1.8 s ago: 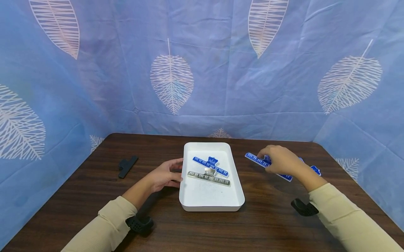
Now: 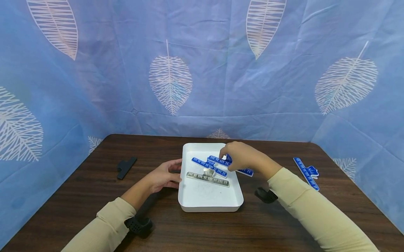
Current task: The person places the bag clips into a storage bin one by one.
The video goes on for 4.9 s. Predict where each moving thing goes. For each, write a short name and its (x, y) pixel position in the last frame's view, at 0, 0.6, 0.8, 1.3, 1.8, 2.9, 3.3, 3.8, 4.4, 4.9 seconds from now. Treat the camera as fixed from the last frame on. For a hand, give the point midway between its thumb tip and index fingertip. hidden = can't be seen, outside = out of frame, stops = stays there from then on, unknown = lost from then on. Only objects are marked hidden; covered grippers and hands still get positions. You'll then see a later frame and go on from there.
blue piano-key bag clip: (230, 165) (220, 166) (218, 165) (217, 166) stops
right hand: (228, 165) (219, 166) (218, 166) (217, 167) (218, 166) (219, 166) (222, 164) (233, 160) (246, 161) (259, 160)

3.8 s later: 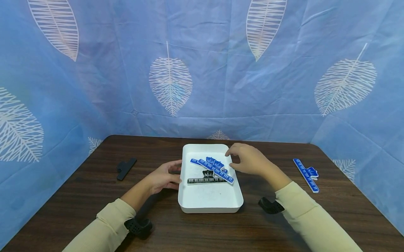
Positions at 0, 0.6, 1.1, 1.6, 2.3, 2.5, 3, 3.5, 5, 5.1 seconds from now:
right hand: (233, 161) (246, 162) (259, 161) (271, 161) (283, 163) (284, 163) (290, 164) (297, 166) (309, 171) (308, 171)

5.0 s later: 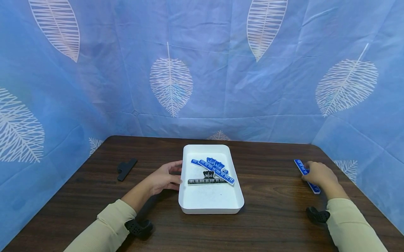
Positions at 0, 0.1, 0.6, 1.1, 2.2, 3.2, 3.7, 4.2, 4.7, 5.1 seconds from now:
blue piano-key bag clip: (307, 176) (308, 176) (306, 175) (301, 174) (288, 169) (273, 170) (264, 170) (254, 169) (244, 169) (233, 170)
right hand: (310, 172) (310, 172) (309, 172) (304, 170) (288, 167) (273, 168) (264, 169) (254, 168) (245, 168) (234, 170)

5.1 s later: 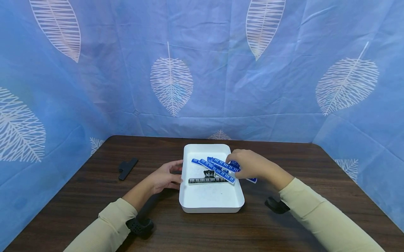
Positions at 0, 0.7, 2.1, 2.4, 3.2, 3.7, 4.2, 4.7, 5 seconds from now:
blue piano-key bag clip: (234, 169) (223, 171) (212, 193) stops
right hand: (234, 169) (224, 171) (212, 177) (212, 176) (214, 176) (227, 175) (235, 172) (241, 173) (244, 173)

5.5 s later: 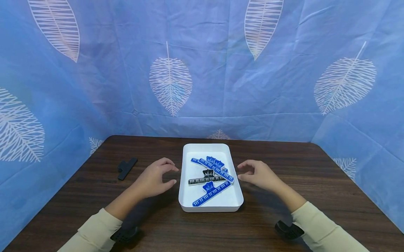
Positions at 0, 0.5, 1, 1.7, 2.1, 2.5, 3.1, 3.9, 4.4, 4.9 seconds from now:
left hand: (181, 177) (182, 175) (178, 175) (171, 172) (166, 170) (160, 169) (151, 167) (141, 166) (137, 165) (133, 165)

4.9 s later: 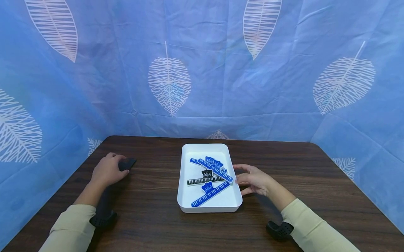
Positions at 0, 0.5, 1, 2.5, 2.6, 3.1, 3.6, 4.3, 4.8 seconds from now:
plain black bag clip: (126, 167) (126, 167) (126, 167) (133, 164) (134, 164) (140, 163) (150, 164) (162, 167) (174, 167)
left hand: (131, 165) (131, 166) (131, 168) (139, 164) (140, 164) (147, 163) (156, 164) (169, 168) (181, 170)

